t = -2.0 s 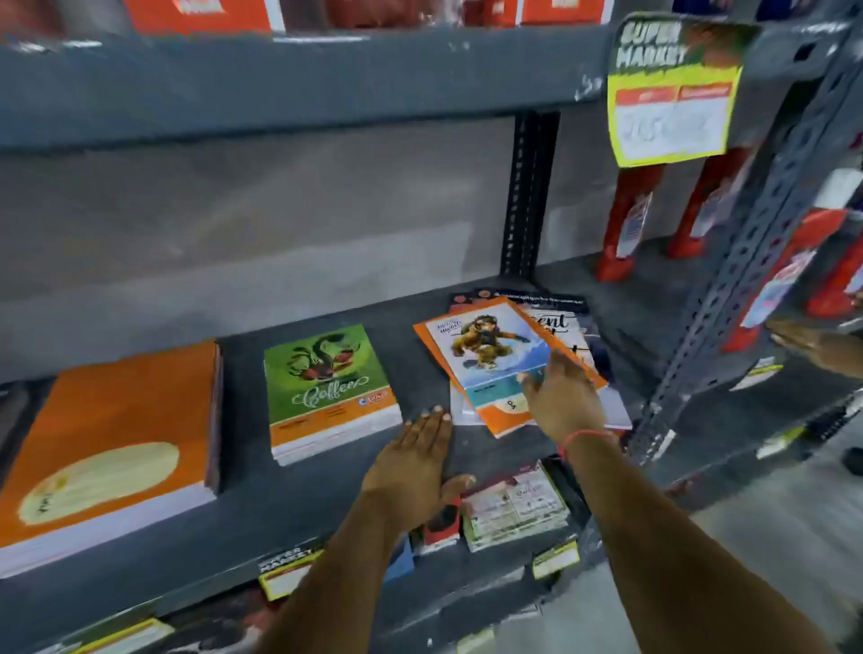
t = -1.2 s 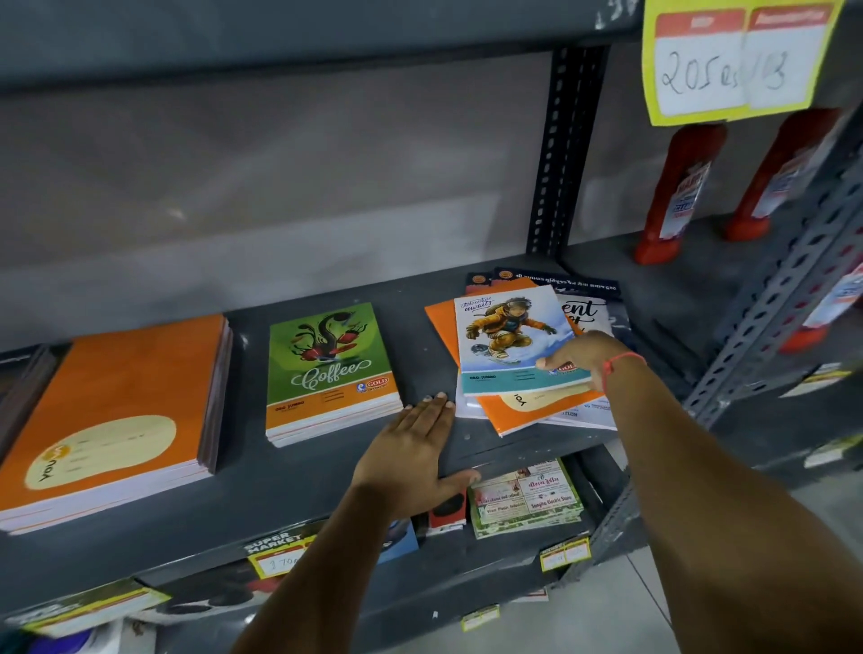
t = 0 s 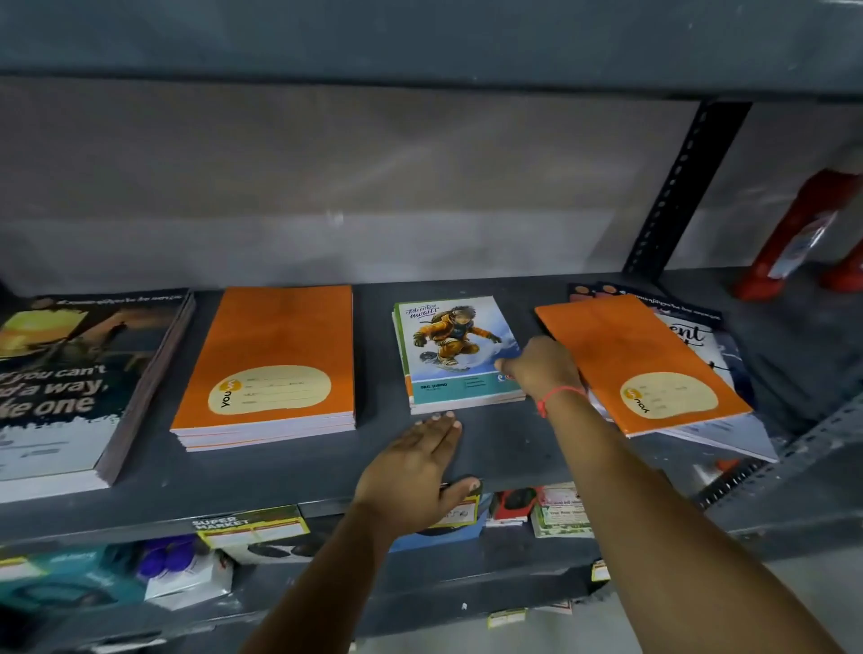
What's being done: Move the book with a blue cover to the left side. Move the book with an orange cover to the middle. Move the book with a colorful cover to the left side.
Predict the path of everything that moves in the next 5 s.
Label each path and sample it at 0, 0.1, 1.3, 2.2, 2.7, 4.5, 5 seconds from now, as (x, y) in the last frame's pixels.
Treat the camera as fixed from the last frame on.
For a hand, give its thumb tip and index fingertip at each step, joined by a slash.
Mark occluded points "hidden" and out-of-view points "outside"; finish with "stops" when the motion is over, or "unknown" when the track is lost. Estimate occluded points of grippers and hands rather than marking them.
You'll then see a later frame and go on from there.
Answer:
orange notebook with yellow label: (636, 360) (636, 360) (668, 361) (276, 342) (274, 356) stops
colorful 'Present is a gift' notebook: (701, 353) (701, 353) (701, 353) (701, 353) (701, 353) (461, 298) (146, 341)
left hand: (477, 472)/(463, 406) (479, 468)/(462, 413) (618, 387)/(638, 395) (179, 396)/(193, 396) (176, 398)/(173, 391) (379, 383)/(360, 372) unknown
right hand: (495, 357)/(516, 358) (496, 359)/(520, 350) (721, 415)/(719, 411) (324, 388)/(341, 367) (342, 375)/(367, 375) (536, 347)/(546, 332) (105, 406)/(108, 394)

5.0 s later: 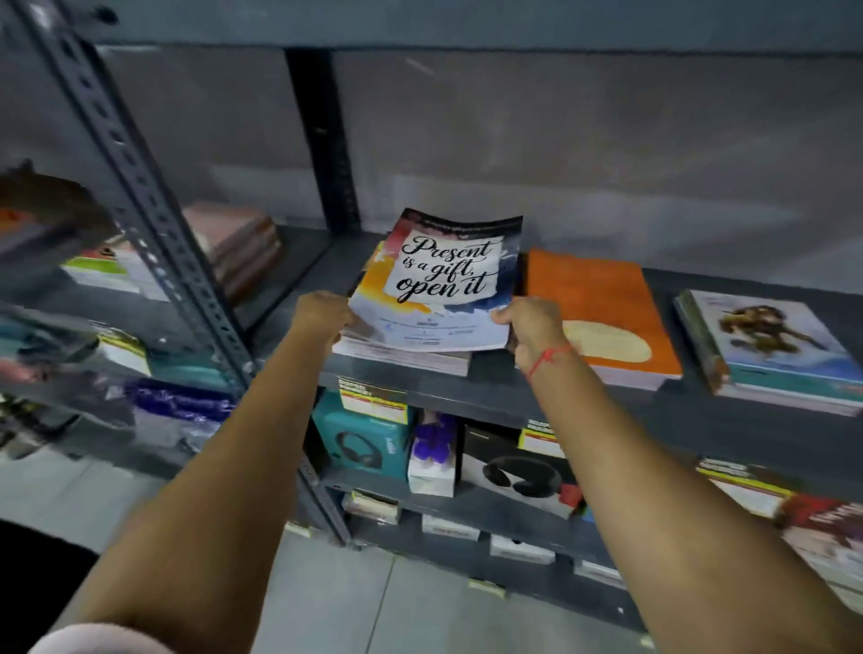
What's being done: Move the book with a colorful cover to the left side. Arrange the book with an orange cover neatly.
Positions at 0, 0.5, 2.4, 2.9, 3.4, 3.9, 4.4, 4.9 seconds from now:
colorful 'Present is a gift' notebook: (438, 281) (426, 301) (375, 277) (375, 277) hidden hidden hidden hidden
colorful 'Present is a gift' notebook: hidden hidden hidden (796, 289) (425, 276) (407, 296) stops
right hand: (485, 316)/(501, 307) (455, 337)/(473, 328) unknown

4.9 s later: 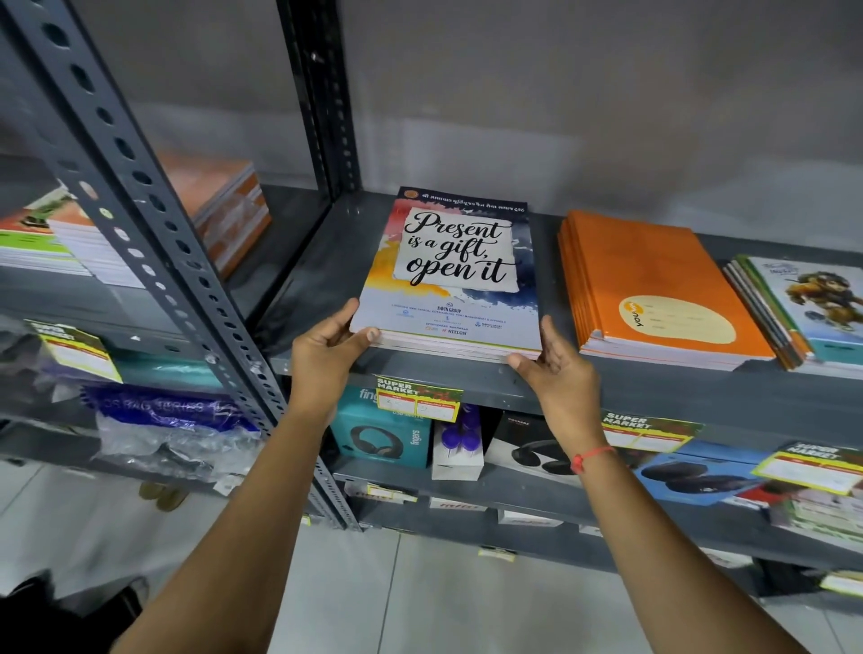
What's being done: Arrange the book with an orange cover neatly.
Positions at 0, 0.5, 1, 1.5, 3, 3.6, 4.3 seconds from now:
left hand: (372, 338)/(353, 305) (372, 329)/(354, 301) (375, 325)/(355, 296) (370, 319)/(354, 299) (620, 342)/(590, 308) (609, 333)/(581, 309) (605, 332)/(580, 311)
right hand: (511, 358)/(541, 315) (513, 352)/(536, 316) (515, 344)/(539, 311) (517, 337)/(539, 307) (742, 357)/(761, 321) (743, 351)/(748, 322) (746, 348)/(750, 324)

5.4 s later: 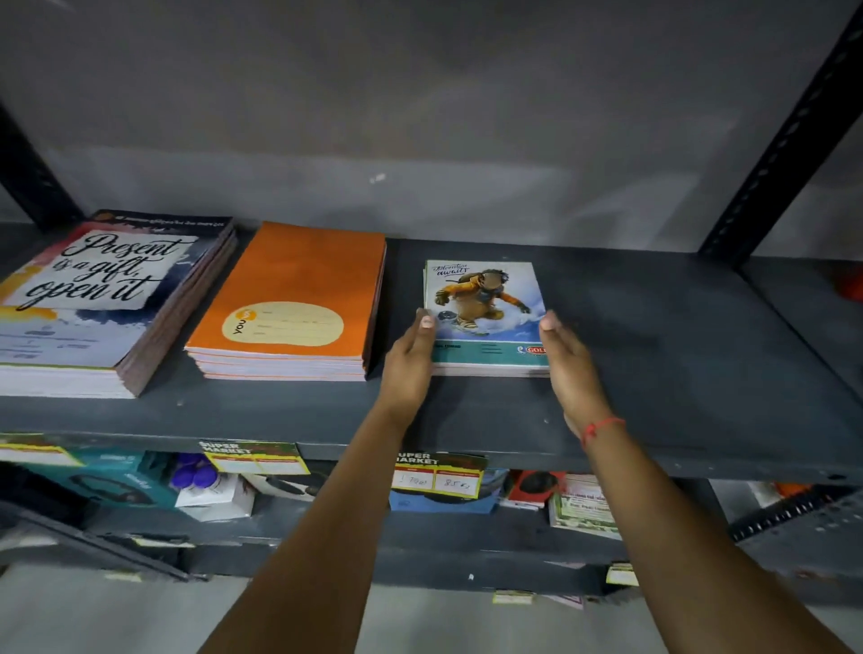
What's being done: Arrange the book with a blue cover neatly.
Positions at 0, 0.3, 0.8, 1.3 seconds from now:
left hand: (428, 314)/(442, 319) (442, 367)/(420, 327) (438, 364)/(422, 334) (433, 357)/(421, 333)
right hand: (542, 317)/(534, 311) (532, 373)/(546, 324) (534, 367)/(549, 326) (534, 364)/(549, 329)

